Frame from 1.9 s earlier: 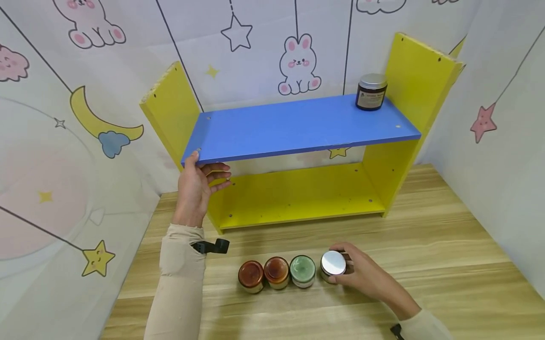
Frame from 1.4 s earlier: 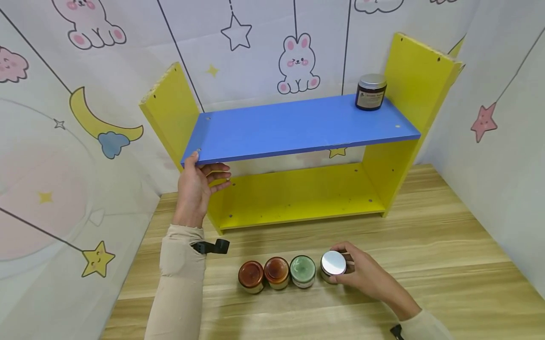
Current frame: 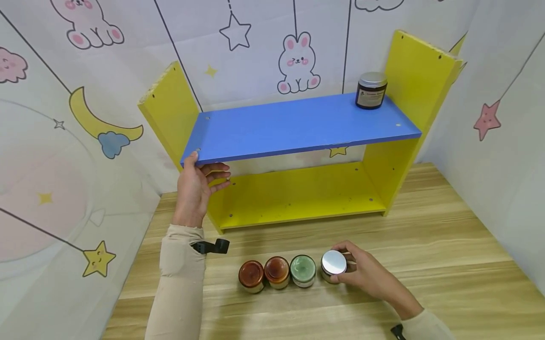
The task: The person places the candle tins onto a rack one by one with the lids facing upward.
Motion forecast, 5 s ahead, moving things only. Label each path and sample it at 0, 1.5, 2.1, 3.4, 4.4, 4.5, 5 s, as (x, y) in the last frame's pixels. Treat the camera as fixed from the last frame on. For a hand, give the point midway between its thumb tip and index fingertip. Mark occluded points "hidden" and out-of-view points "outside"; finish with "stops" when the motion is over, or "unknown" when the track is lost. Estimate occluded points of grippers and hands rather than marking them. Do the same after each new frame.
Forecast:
amber candle jar with silver lid: (334, 265) (337, 253) (338, 244) (347, 205) (354, 159) (355, 155) (356, 141)
right hand: (325, 261) (328, 246) (328, 235) (340, 197) (348, 149) (348, 145) (348, 130)

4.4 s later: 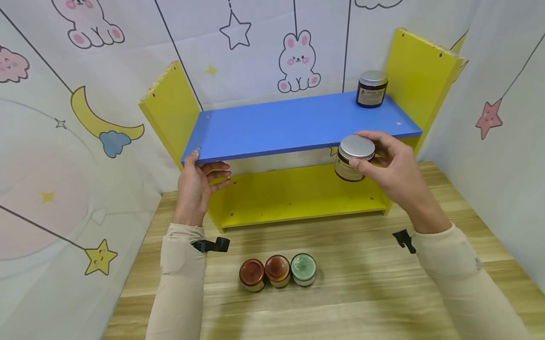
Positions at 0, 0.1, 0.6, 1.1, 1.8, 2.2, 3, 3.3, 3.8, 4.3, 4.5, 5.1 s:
amber candle jar with silver lid: (354, 158) (355, 154) (356, 140) (352, 133) (347, 126) (347, 121) (345, 118) (344, 115) (340, 109) (338, 102) (337, 100) (336, 97)
right hand: (348, 148) (348, 144) (348, 129) (345, 122) (339, 117) (337, 114) (331, 109) (331, 106) (324, 99) (324, 94) (323, 91) (321, 87)

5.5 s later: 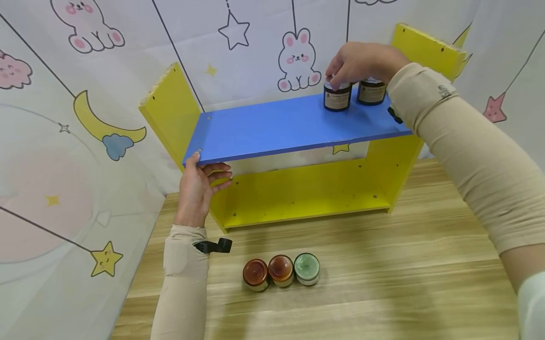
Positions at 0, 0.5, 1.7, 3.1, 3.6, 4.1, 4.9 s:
right hand: (323, 85) (322, 83) (324, 80) (330, 139) (322, 187) (313, 223) (305, 253)

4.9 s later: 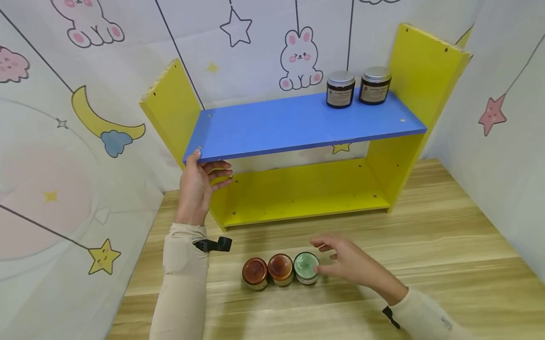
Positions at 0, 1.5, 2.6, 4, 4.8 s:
right hand: (306, 253) (296, 264) (302, 262) stops

